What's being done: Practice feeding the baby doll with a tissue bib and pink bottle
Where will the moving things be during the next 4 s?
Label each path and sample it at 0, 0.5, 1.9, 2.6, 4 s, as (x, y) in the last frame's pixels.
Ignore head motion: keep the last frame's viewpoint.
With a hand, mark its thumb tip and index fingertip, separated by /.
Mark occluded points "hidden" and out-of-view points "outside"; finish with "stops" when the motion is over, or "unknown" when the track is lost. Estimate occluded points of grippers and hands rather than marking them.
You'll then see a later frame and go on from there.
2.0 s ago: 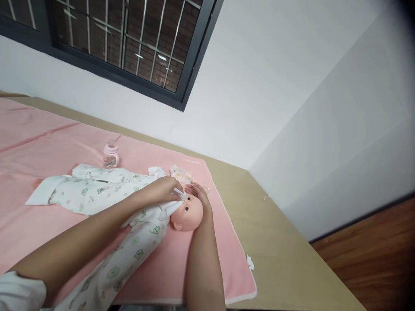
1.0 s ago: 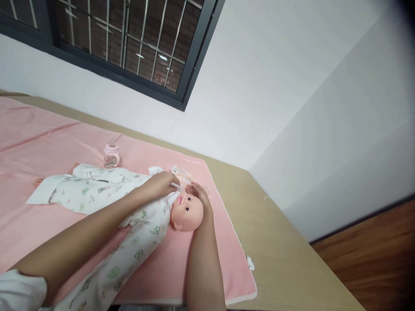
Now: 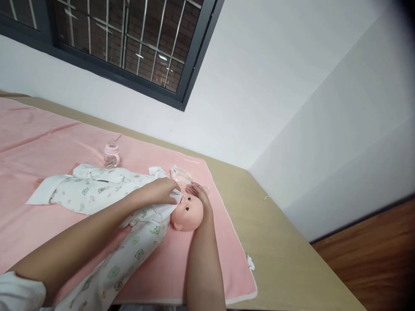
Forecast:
white tissue: (174, 199) (174, 194) (176, 195) (175, 197) (194, 183)
left hand: (172, 200)/(173, 200) (171, 195)/(176, 194) (176, 190)/(182, 193) (176, 192)/(180, 194) (112, 135)/(112, 137)
right hand: (192, 184)/(193, 183) (193, 184)/(193, 183) (193, 184)/(193, 183) (192, 184)/(193, 183) (203, 180)/(198, 177)

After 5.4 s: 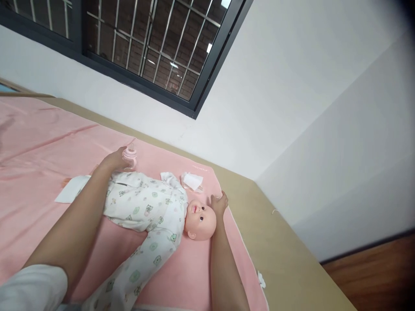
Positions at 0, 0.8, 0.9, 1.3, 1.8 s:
pink baby bottle with handles: (130, 157) (132, 158) (134, 155) (171, 165) (187, 173)
clear bottle cap: (216, 198) (215, 199) (218, 194) (214, 169) (196, 168)
left hand: (131, 166)/(132, 154) (133, 164)/(131, 153) (135, 161)/(133, 150) (171, 171)/(172, 157) (188, 184)/(189, 159)
right hand: (214, 195)/(223, 191) (213, 197)/(220, 193) (214, 192)/(222, 189) (210, 172)/(217, 160) (194, 176)/(197, 158)

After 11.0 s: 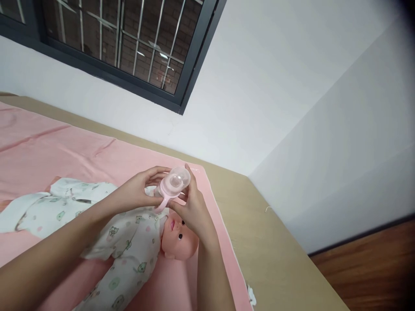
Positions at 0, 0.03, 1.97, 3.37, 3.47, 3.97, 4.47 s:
baby doll in white patterned pajamas: (120, 229) (120, 229) (120, 229) (124, 243) (122, 241) (126, 228) (118, 221)
pink baby bottle with handles: (169, 188) (168, 188) (110, 168) stops
clear bottle cap: (180, 178) (180, 178) (201, 199) stops
left hand: (168, 202)/(174, 172) (168, 202)/(175, 172) (108, 170)/(107, 153) (197, 208)/(189, 219) (198, 205)/(189, 220) (195, 196)/(188, 209) (177, 163)/(180, 170)
right hand: (163, 202)/(185, 162) (162, 202)/(186, 162) (203, 193)/(207, 192) (174, 196)/(175, 195) (174, 194)/(175, 191) (158, 191)/(160, 193) (168, 187)/(168, 191)

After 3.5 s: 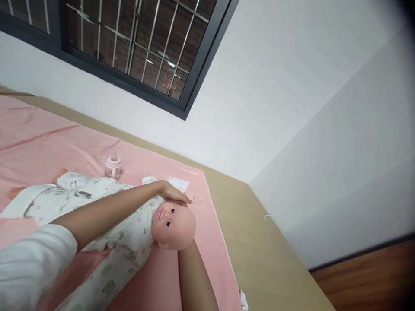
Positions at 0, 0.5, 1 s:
baby doll in white patterned pajamas: (122, 229) (126, 219) (118, 214)
left hand: (194, 205)/(185, 220) (192, 196)/(186, 209) (177, 163)/(179, 170)
right hand: (172, 194)/(174, 192) (158, 191)/(159, 193) (168, 187)/(167, 191)

